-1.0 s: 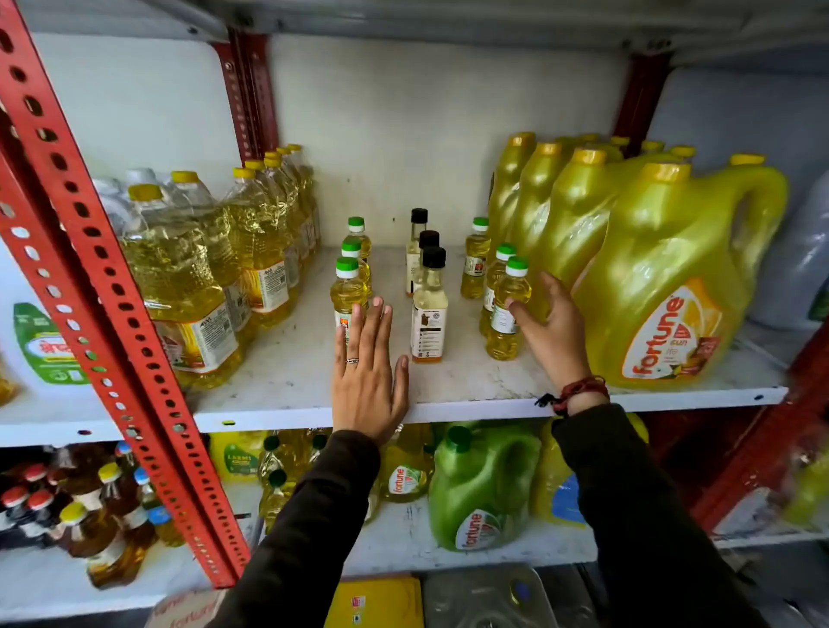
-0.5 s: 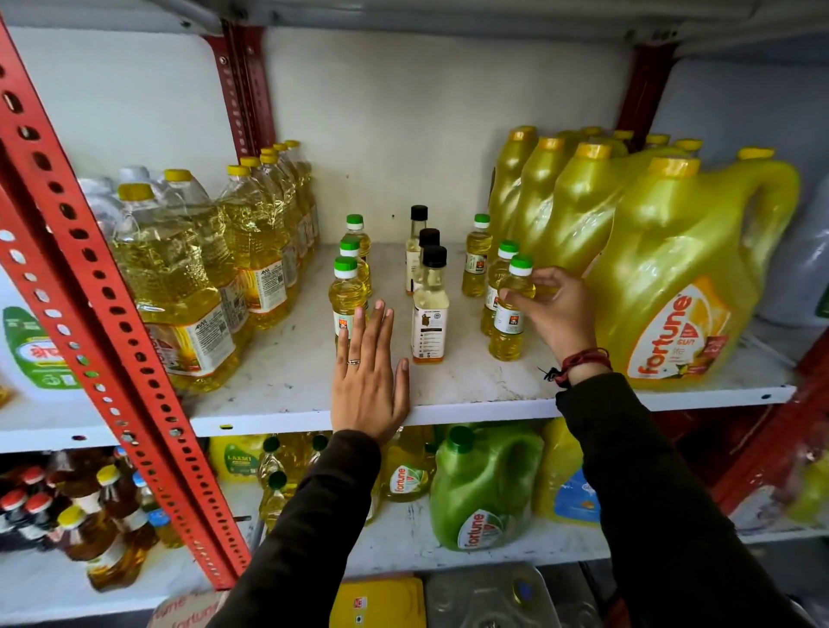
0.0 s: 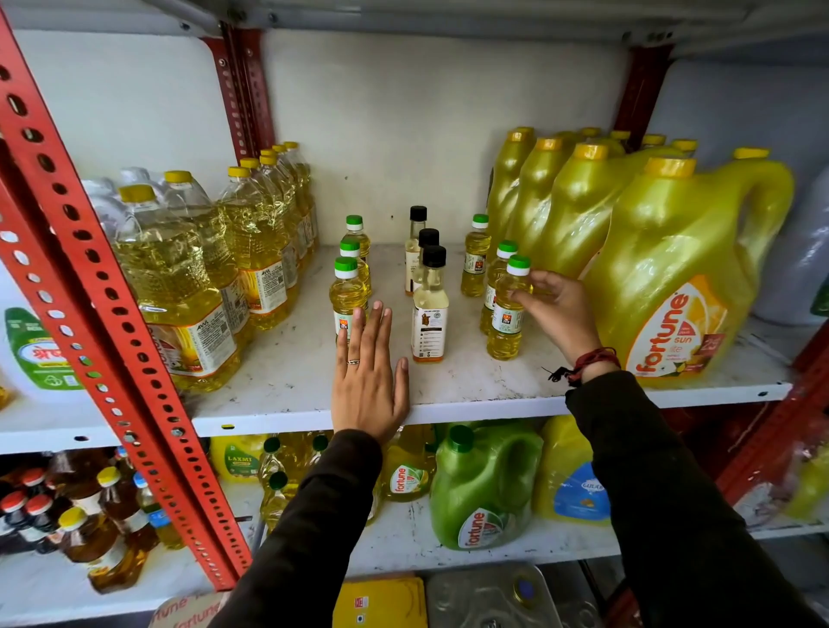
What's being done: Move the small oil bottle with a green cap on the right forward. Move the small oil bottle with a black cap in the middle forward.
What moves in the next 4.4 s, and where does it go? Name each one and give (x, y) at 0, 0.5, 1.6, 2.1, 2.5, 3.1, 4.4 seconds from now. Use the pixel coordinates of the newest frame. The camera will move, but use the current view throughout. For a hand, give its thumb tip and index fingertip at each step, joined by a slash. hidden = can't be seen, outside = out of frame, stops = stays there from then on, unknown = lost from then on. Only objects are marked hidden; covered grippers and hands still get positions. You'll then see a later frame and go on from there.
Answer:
small green-capped oil bottle: (509, 309) (510, 310) (539, 341) (536, 339) (536, 332) stops
small black-capped oil bottle: (431, 308) (431, 308) (431, 308) (431, 308) (431, 308) (430, 308) (446, 339)
right hand: (507, 292)/(519, 275) (502, 289)/(532, 268) (530, 327)/(550, 308) (530, 312)/(565, 280) (433, 285)/(450, 261) (419, 285)/(445, 273) (435, 321)/(445, 307)

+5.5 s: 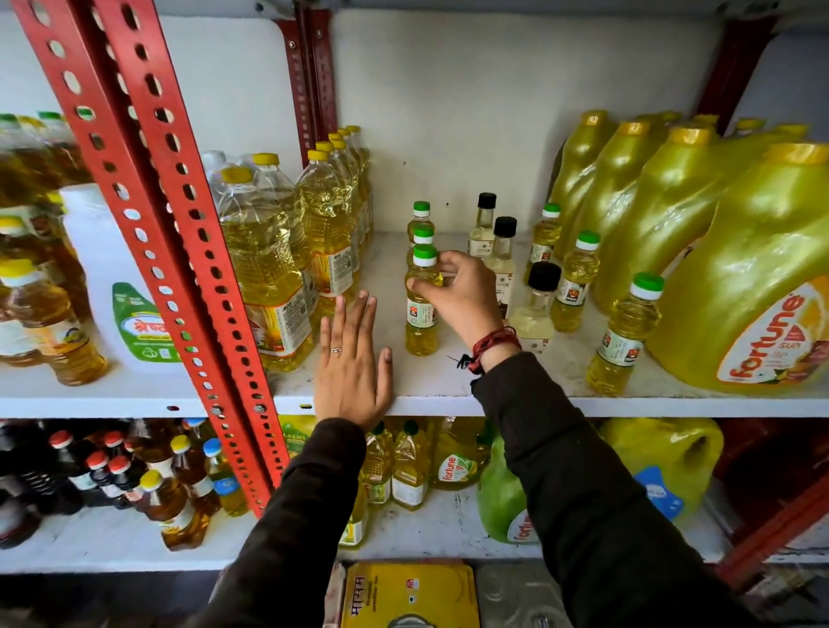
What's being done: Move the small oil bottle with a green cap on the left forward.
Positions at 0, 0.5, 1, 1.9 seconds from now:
small green-capped oil bottle: (422, 302) (424, 303) (418, 325) (420, 336)
right hand: (408, 284)/(426, 265) (406, 283)/(428, 264) (405, 310)/(422, 287) (406, 306)/(435, 279)

